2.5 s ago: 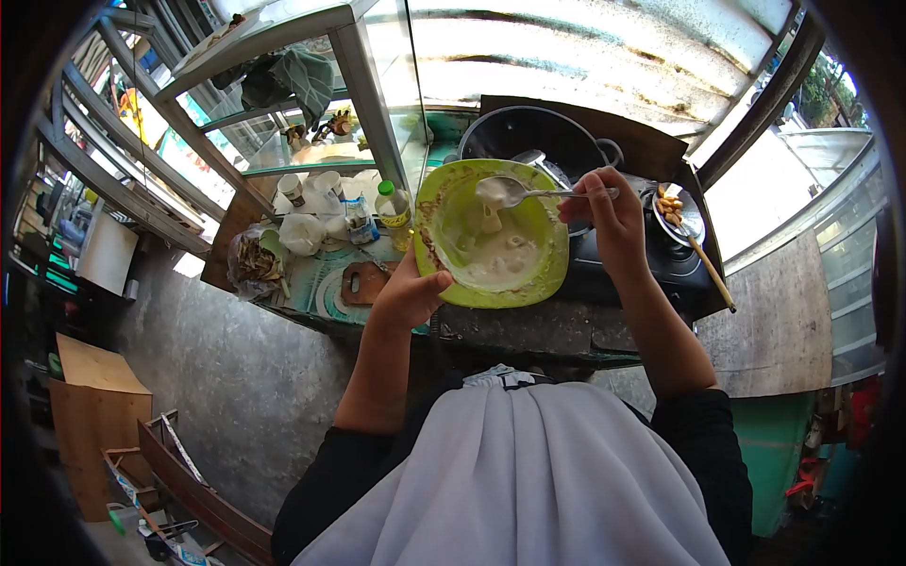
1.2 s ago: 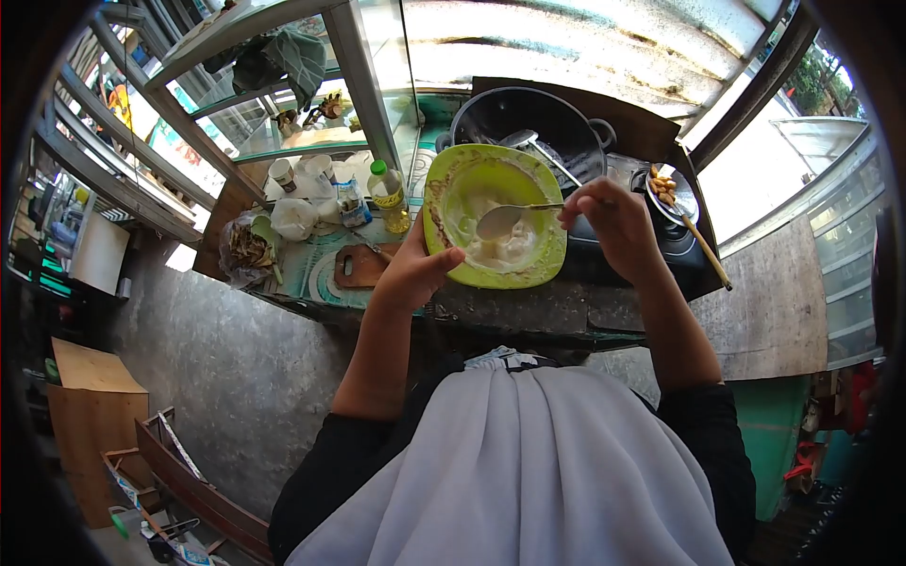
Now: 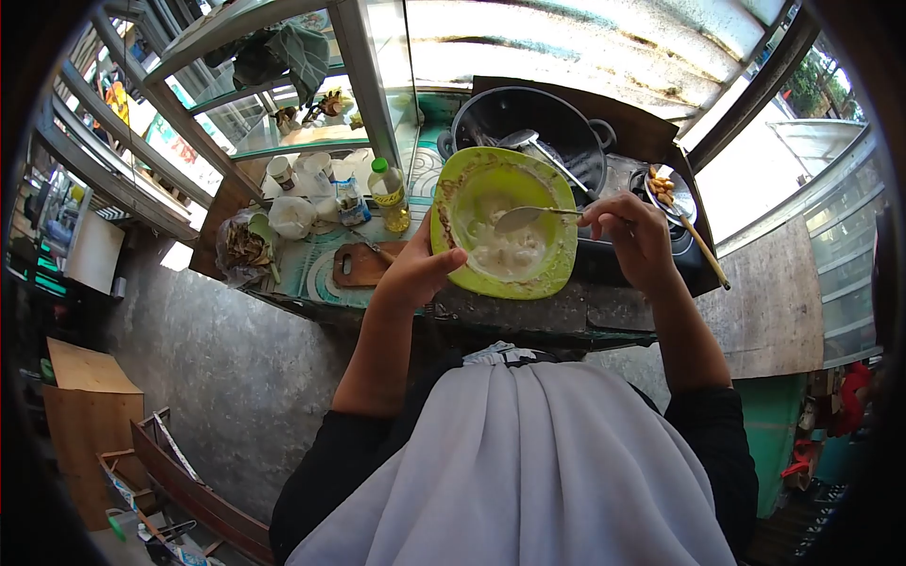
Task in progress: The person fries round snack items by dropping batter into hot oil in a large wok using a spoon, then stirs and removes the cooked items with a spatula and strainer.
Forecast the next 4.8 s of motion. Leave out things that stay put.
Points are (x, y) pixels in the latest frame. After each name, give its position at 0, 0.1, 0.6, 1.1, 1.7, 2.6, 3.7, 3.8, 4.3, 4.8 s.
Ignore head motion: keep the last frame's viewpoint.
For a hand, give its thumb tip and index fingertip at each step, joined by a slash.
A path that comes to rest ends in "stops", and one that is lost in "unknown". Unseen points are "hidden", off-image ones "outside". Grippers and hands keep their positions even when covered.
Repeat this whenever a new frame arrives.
lime green plastic bowl: (504, 224) (502, 222) (501, 224) (514, 231) (516, 228) (500, 225) (457, 273) (457, 277) (465, 268) hidden
metal spoon: (546, 212) (548, 197) (547, 214) (568, 216) (560, 232) (573, 202) (551, 142) (545, 140) (547, 133) (563, 121)
left hand: (461, 251)/(459, 204) (460, 253)/(457, 202) (463, 259)/(458, 201) (480, 266)/(469, 205) (472, 261)/(468, 203) (472, 254)/(458, 212) (447, 319)/(421, 296) (449, 324)/(422, 302) (460, 317)/(429, 292) unknown
right hand: (599, 215)/(590, 216) (603, 205)/(595, 207) (599, 209)/(592, 214) (617, 181)/(604, 193) (605, 244)/(607, 246) (621, 167)/(611, 180) (552, 119)/(551, 127) (550, 115)/(548, 124) (550, 109)/(549, 117) (566, 110)/(567, 111)

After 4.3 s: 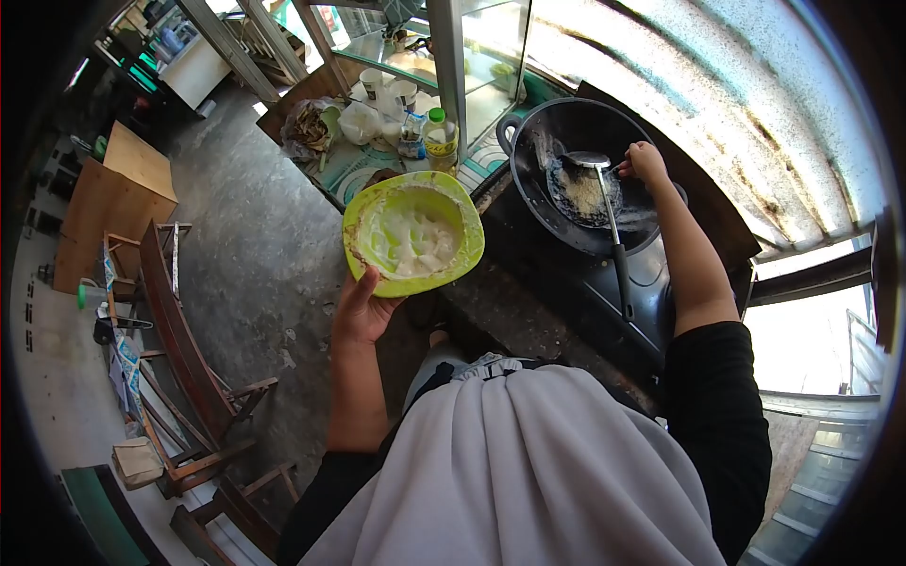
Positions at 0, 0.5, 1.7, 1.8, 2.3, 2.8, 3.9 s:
lime green plastic bowl: (413, 235) hidden (645, 286) (650, 302) (606, 305) (550, 273) (477, 181)
metal spoon: (616, 168) (633, 164) (714, 298) (709, 323) (668, 346) (623, 321) (541, 199)
right hand: (631, 147)/(627, 154) (642, 154)/(644, 157) (735, 297)/(728, 298) (738, 309)/(726, 315) (716, 353)/(696, 354) (692, 348)/(673, 342) (586, 200)/(571, 205)

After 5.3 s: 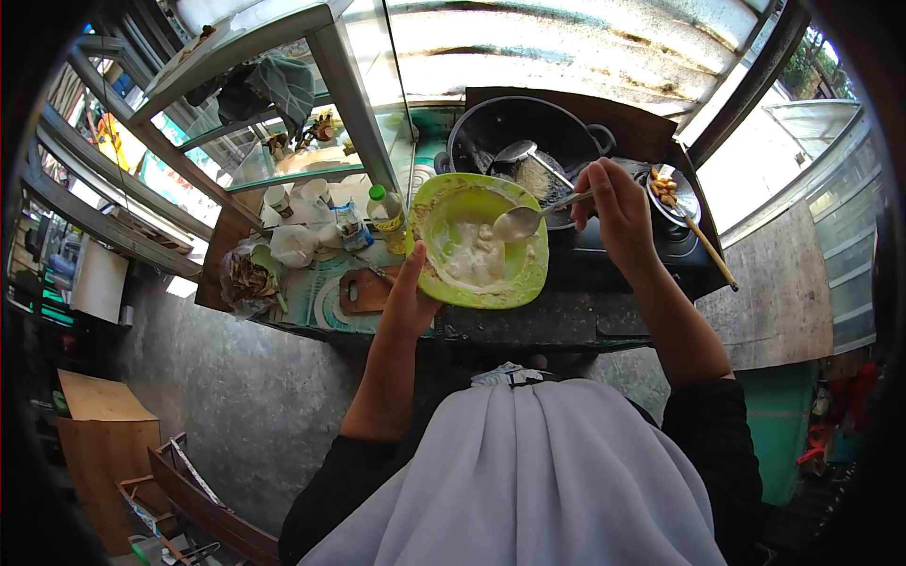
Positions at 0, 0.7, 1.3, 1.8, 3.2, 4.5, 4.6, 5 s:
lime green plastic bowl: (478, 241) (481, 259) (491, 259) (456, 237) (482, 262) (529, 240) (527, 243) (515, 242)
metal spoon: (549, 208) (523, 218) (547, 233) (551, 174) (519, 212) (592, 154) stops
left hand: (415, 243)/(440, 229) (412, 263)/(438, 244) (420, 250)/(449, 235) (400, 245)/(432, 229) (419, 263)/(441, 247) (509, 268)/(505, 247) (508, 272)/(504, 251) (499, 274)/(492, 252)
right hand: (592, 168)/(581, 192) (545, 233)/(550, 228) (578, 163)/(570, 192) (592, 157)/(578, 166) (542, 193)/(542, 198) (610, 136)/(602, 145) (602, 141)/(599, 149) (598, 138)/(599, 142)

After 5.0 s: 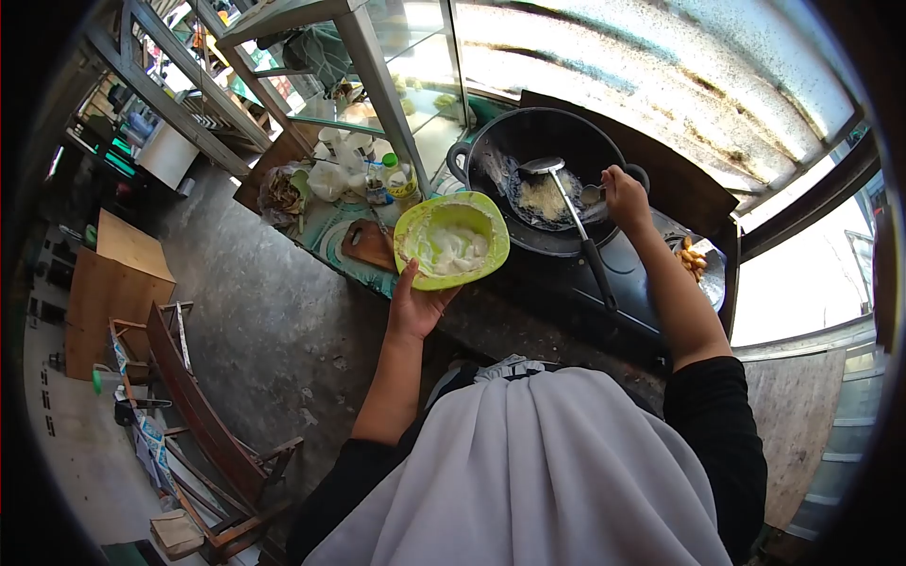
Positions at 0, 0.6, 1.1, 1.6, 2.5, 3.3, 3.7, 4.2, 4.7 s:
lime green plastic bowl: (452, 241) (510, 234) (507, 234) (508, 245) (463, 231) (400, 249) (403, 250) (409, 252) (450, 238)
metal spoon: (600, 190) (551, 203) (558, 210) (562, 234) (602, 180) (569, 167) (569, 164) (587, 166) (602, 168)
left hand: (412, 261)/(433, 242) (450, 222)/(472, 209) (443, 225)/(470, 210) (438, 230)/(470, 215) (415, 243)/(438, 229) (355, 270)/(377, 251) (357, 271)/(380, 252) (363, 272)/(385, 253) (401, 251)/(425, 236)
right hand: (607, 173)/(610, 179) (572, 174)/(568, 186) (596, 154)/(583, 180) (609, 173)/(593, 200) (641, 163)/(629, 172) (582, 142)/(576, 153) (584, 139)/(577, 149) (602, 133)/(597, 150) (608, 161)/(612, 164)

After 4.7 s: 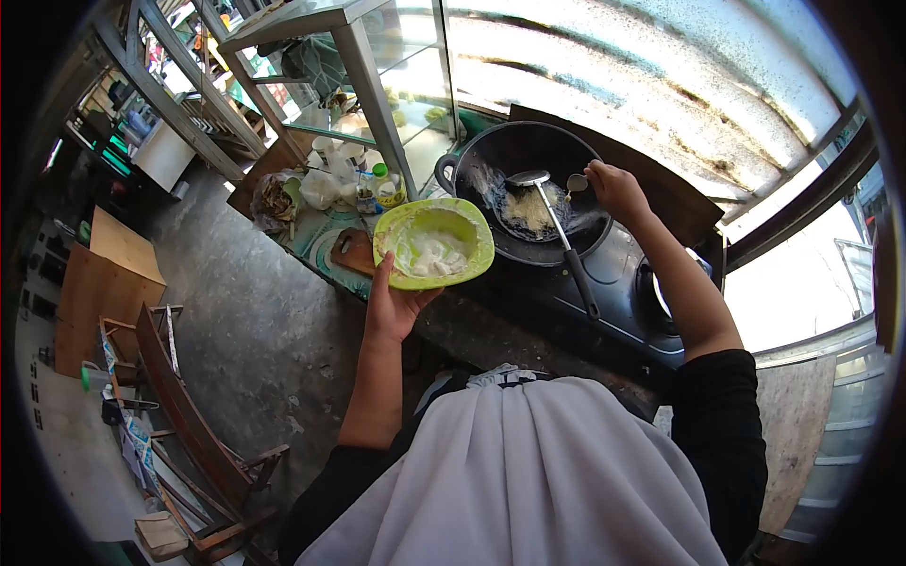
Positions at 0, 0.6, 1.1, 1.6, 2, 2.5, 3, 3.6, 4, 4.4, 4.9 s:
lime green plastic bowl: (433, 243) (471, 244) (484, 246) (465, 234) (419, 237) (414, 237) (440, 237) (466, 236) (463, 233) (430, 234) (419, 238)
metal spoon: (583, 178) (532, 197) (528, 240) (555, 199) (580, 196) (575, 209) (574, 177) (512, 242) (519, 226) (536, 200) (537, 205)
left hand: (385, 255)/(409, 242) (416, 242)/(438, 231) (420, 239)/(451, 225) (405, 236)/(437, 224) (358, 249)/(393, 232) (352, 250)/(388, 233) (378, 241)/(413, 228) (402, 245)/(428, 225) (406, 243)/(426, 224) (377, 245)/(402, 230) (366, 251)/(391, 235)
right hand: (589, 171)/(594, 174) (581, 155)/(565, 176) (558, 196)/(551, 216) (608, 168)/(591, 182) (601, 186)/(595, 194) (583, 198)/(587, 205) (618, 164)/(601, 175) (544, 209)/(542, 227) (570, 184)/(557, 204) (568, 190)/(561, 199) (552, 209)/(553, 211)

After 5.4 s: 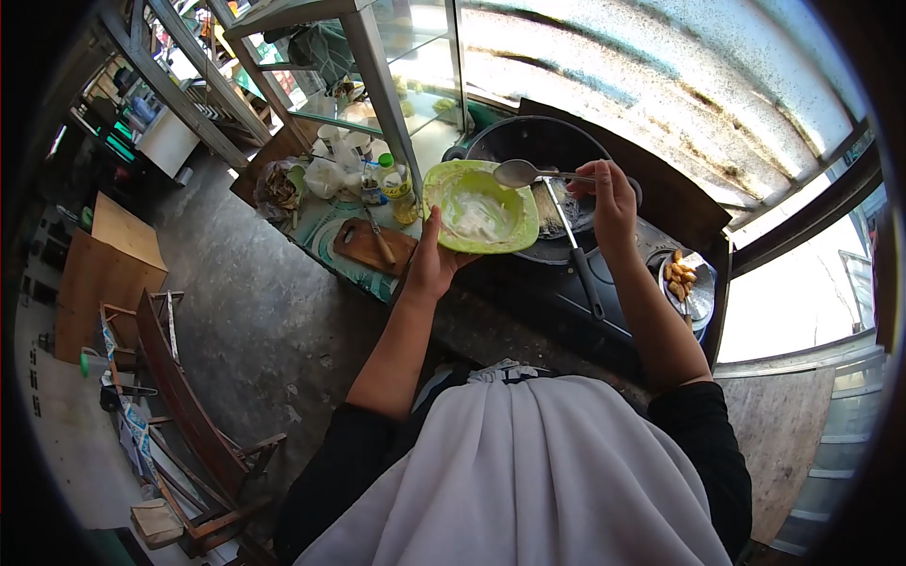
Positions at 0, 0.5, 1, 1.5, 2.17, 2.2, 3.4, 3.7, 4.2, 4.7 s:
lime green plastic bowl: (480, 208) (484, 217) (483, 215) (409, 237) (443, 240) (449, 240) (424, 225) (395, 225) (390, 220) (371, 211)
metal spoon: (544, 174) (536, 205) (516, 238) (541, 210) (552, 207) (553, 207) (426, 226) (427, 232) (410, 234) (527, 210)
left hand: (433, 210)/(457, 199) (412, 219)/(442, 200) (437, 225)/(445, 204) (361, 251)/(388, 236) (398, 245)/(423, 237) (405, 243)/(429, 236) (368, 207)/(394, 197) (345, 211)/(375, 200) (345, 208)/(376, 202) (331, 208)/(358, 204)
right hand: (601, 164)/(581, 172) (579, 199)/(572, 204) (575, 207)/(557, 224) (561, 208)/(558, 210) (574, 211)/(572, 215) (580, 209)/(576, 213) (476, 246)/(466, 248) (469, 244)/(464, 250) (472, 214)/(453, 227) (550, 202)/(544, 211)

